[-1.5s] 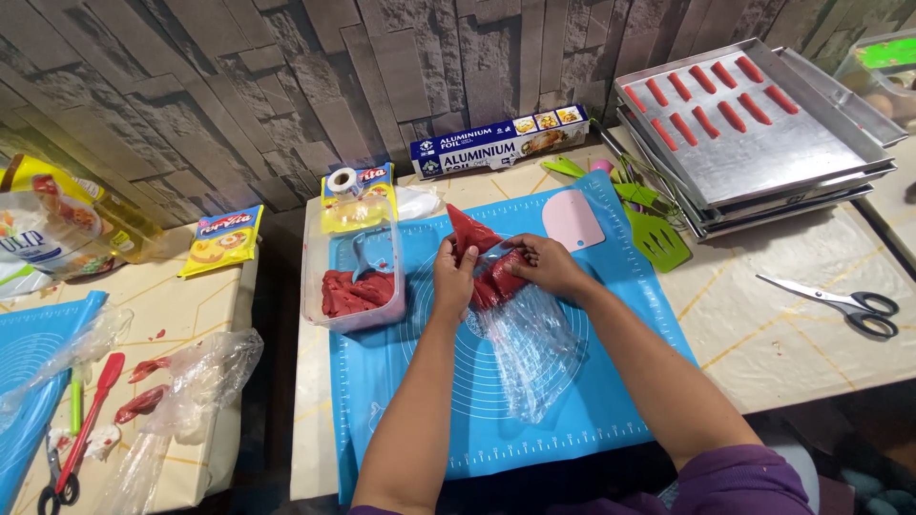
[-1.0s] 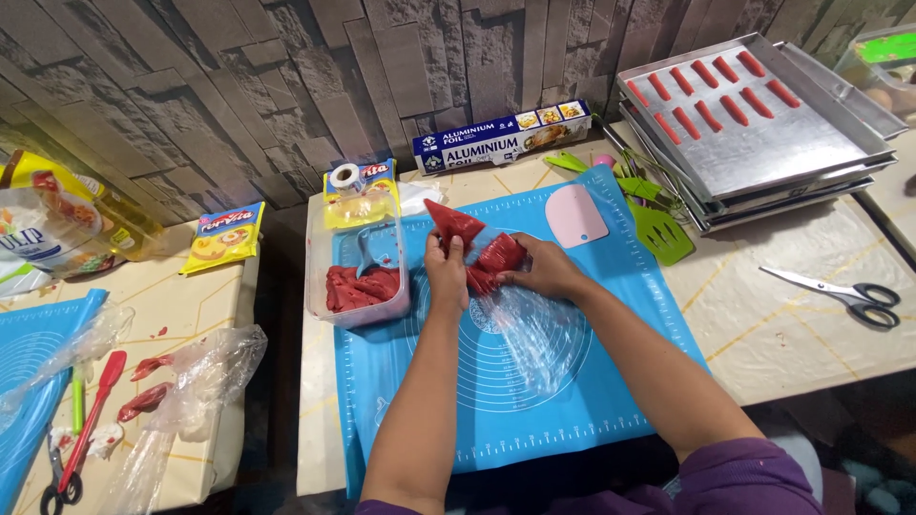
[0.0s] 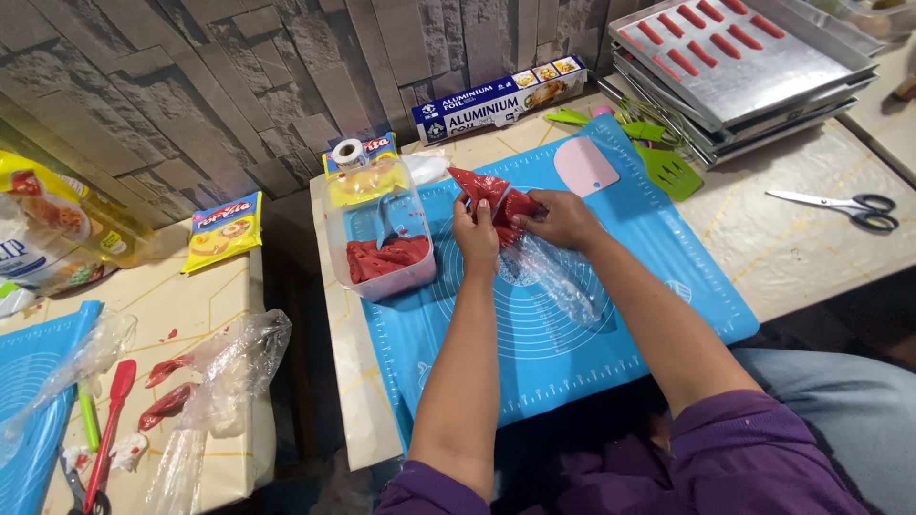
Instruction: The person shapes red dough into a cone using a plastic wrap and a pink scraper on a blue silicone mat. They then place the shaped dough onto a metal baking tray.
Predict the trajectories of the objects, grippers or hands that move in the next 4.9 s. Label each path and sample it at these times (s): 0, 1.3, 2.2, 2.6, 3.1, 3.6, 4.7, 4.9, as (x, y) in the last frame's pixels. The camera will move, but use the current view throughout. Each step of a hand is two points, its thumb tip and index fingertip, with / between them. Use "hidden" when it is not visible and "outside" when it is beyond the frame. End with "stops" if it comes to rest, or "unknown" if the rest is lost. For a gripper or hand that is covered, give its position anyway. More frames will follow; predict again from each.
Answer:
clear piping bag with red dough: (515, 229) (508, 212) (511, 217) (515, 216) (528, 230) (540, 228) stops
left hand: (484, 203)/(473, 188) (475, 191)/(463, 181) (481, 186)/(473, 178) (487, 189)/(479, 175) (487, 197)/(475, 179) (513, 184)/(506, 154) (530, 251)/(511, 235) (529, 252)/(514, 234)
right hand: (512, 221)/(523, 209) (508, 209)/(518, 189) (526, 226)/(526, 215) (523, 219)/(525, 197) (562, 227)/(540, 180) (579, 177)/(596, 141) (577, 197)/(589, 146) (573, 190)/(593, 142)

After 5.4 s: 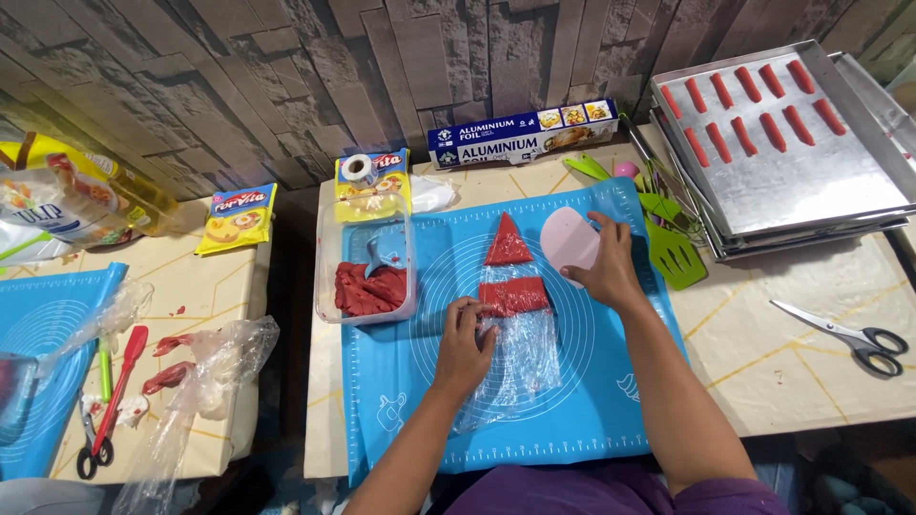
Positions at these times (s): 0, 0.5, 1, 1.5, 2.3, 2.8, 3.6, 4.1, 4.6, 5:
clear piping bag with red dough: (514, 303) (514, 304) (509, 306) (507, 304) (496, 310) (494, 311) (506, 307) (503, 313) (504, 313) (511, 316)
pink dough scraper: (570, 242) (530, 268) (516, 290) (510, 293) (482, 297) (482, 300) (506, 310) (505, 305) (505, 293) (518, 284)
left hand: (495, 328)/(491, 310) (517, 342)/(524, 325) (553, 406)/(561, 355) (529, 369)/(558, 354) (523, 380)/(546, 377) (523, 378)/(553, 368) (522, 373)/(538, 377) (539, 387)/(546, 394) (525, 383)/(540, 392) (539, 379)/(555, 389)
right hand: (564, 274)/(593, 218) (549, 277)/(539, 263) (544, 290)/(521, 282) (527, 294)/(521, 290) (511, 293)/(504, 303) (507, 299)/(499, 300) (535, 316)/(531, 311) (511, 318)/(518, 300) (532, 298)/(520, 300) (542, 290)/(533, 286)

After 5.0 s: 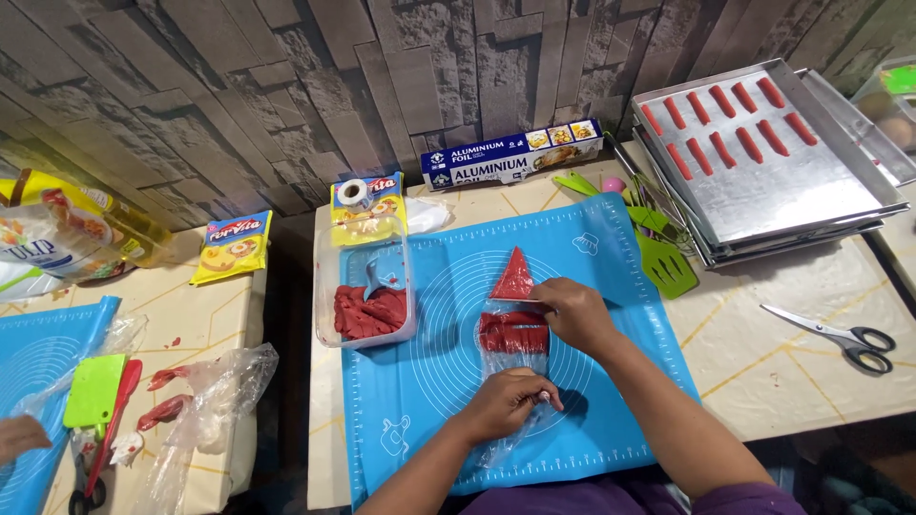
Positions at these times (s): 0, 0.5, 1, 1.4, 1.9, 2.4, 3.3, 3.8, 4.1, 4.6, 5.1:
clear piping bag with red dough: (514, 332) (512, 330) (507, 329) (504, 332) (505, 331) (514, 333) (512, 334) (507, 334) (496, 319) (496, 315) (511, 356)
pink dough scraper: (518, 300) (510, 298) (508, 331) (503, 325) (496, 310) (519, 289) (518, 301) (504, 318) (482, 345) (473, 344) (470, 329)
left hand: (545, 394)/(561, 403) (561, 418)/(579, 390) (550, 404)/(551, 401) (552, 407)/(544, 414) (551, 407)/(549, 416) (543, 411)/(548, 417) (553, 421)/(570, 414) (492, 401)/(495, 371) (498, 401)/(489, 388) (499, 387)/(488, 396) (500, 394)/(493, 403)
right hand: (541, 306)/(533, 302) (527, 298)/(523, 294) (532, 326)/(531, 332) (513, 330)/(517, 314) (503, 322)/(510, 300) (543, 295)/(534, 293) (526, 311)/(528, 297) (521, 321)/(516, 327) (503, 333)/(500, 337) (493, 332)/(493, 335) (481, 329)/(488, 320)

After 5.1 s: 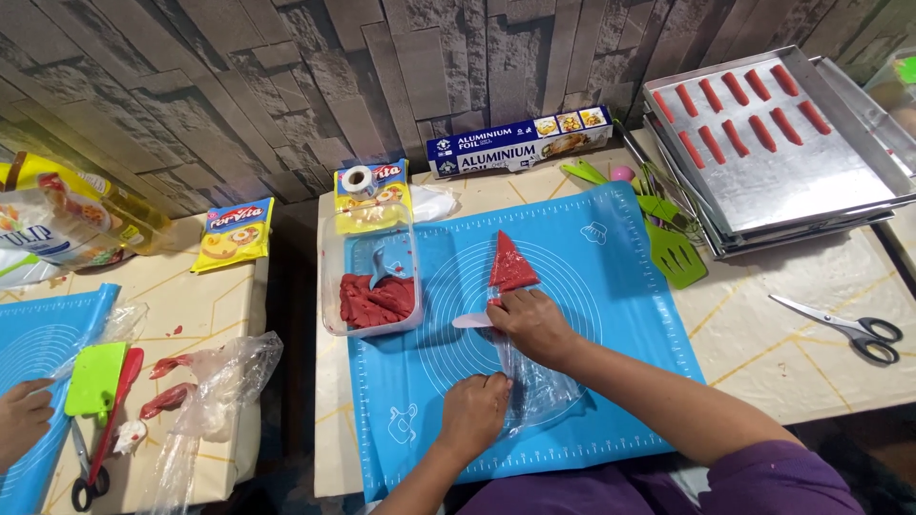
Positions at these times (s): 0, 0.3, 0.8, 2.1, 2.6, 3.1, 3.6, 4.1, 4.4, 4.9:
clear piping bag with red dough: (518, 348) (513, 341) (516, 325) (510, 338) (507, 327) (507, 326) (512, 323) (518, 321) (524, 297) (526, 274)
pink dough scraper: (477, 320) (474, 308) (494, 280) (468, 298) (499, 315) (486, 297) (497, 273) (577, 229) (576, 229) (589, 223)
left hand: (507, 385)/(500, 394) (505, 384)/(499, 395) (481, 385)/(474, 400) (487, 360)/(487, 374) (514, 375)/(499, 362) (506, 378)/(507, 380) (506, 377)/(507, 377) (500, 346)/(491, 329) (507, 313)/(505, 296) (517, 290)/(511, 250)
right hand: (488, 320)/(495, 311) (489, 308)/(495, 302) (509, 288)/(498, 272) (488, 294)/(491, 297) (511, 319)/(511, 320) (503, 298)/(504, 291) (523, 277)/(506, 273) (558, 235)/(574, 235) (555, 236)/(572, 235) (568, 229)/(584, 229)

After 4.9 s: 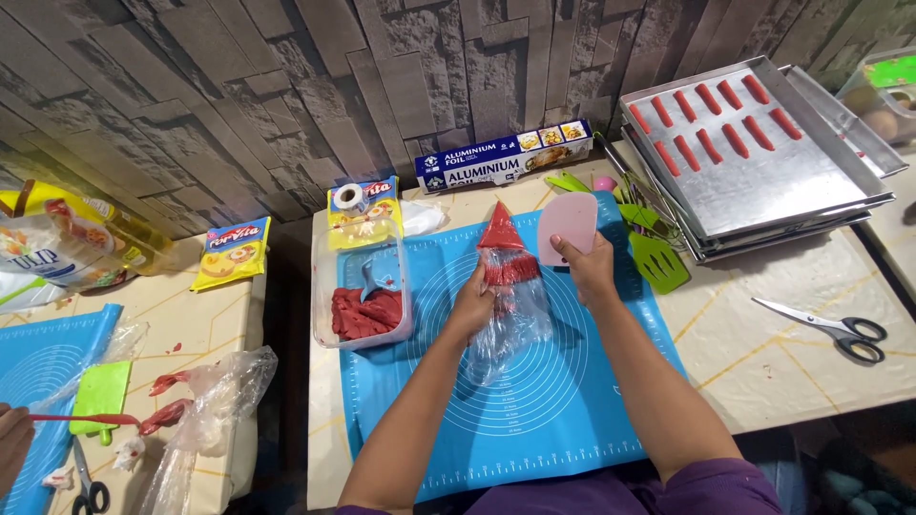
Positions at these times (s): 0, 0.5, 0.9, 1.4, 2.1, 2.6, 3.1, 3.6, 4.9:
clear piping bag with red dough: (510, 279) (506, 293) (505, 293) (505, 291) (503, 292) (492, 291) (493, 291) (499, 263) (489, 268)
left hand: (501, 295)/(494, 257) (502, 316)/(488, 299) (481, 306)/(474, 301) (475, 301)/(471, 291) (470, 298)/(465, 279) (474, 300)/(471, 283) (473, 295)/(472, 285) (485, 283)/(478, 276) (490, 285)/(477, 277)
right hand: (550, 235)/(566, 234) (553, 233)/(566, 231) (546, 238)/(561, 236) (556, 250)/(584, 217) (560, 251)/(578, 214) (517, 334)/(502, 297) (513, 299)/(505, 295) (523, 269)/(518, 259) (508, 284)/(497, 274)

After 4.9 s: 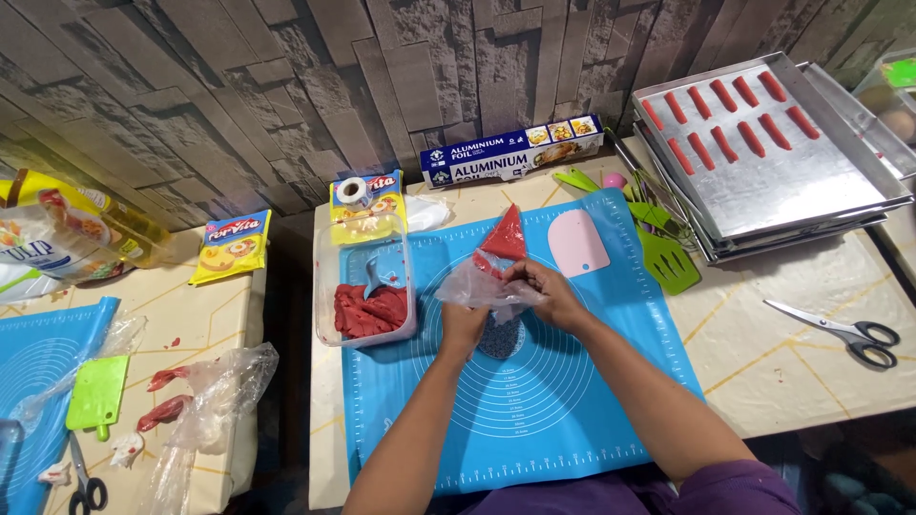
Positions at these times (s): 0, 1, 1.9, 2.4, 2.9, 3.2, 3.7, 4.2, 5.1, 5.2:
left hand: (496, 287)/(483, 278) (484, 281)/(481, 280) (478, 281)/(477, 283) (483, 280)/(481, 288) (476, 286)/(473, 284) (515, 306)/(485, 270) (481, 280)/(481, 277) (489, 290)/(499, 279) (463, 302)/(456, 279) (465, 302)/(470, 285)
right hand: (514, 286)/(504, 276) (522, 291)/(516, 274) (540, 259)/(533, 260) (514, 293)/(512, 283) (538, 248)/(537, 254) (515, 266)/(519, 257) (528, 263)/(535, 249) (492, 291)/(511, 270) (521, 281)/(524, 263) (521, 281)/(525, 262)

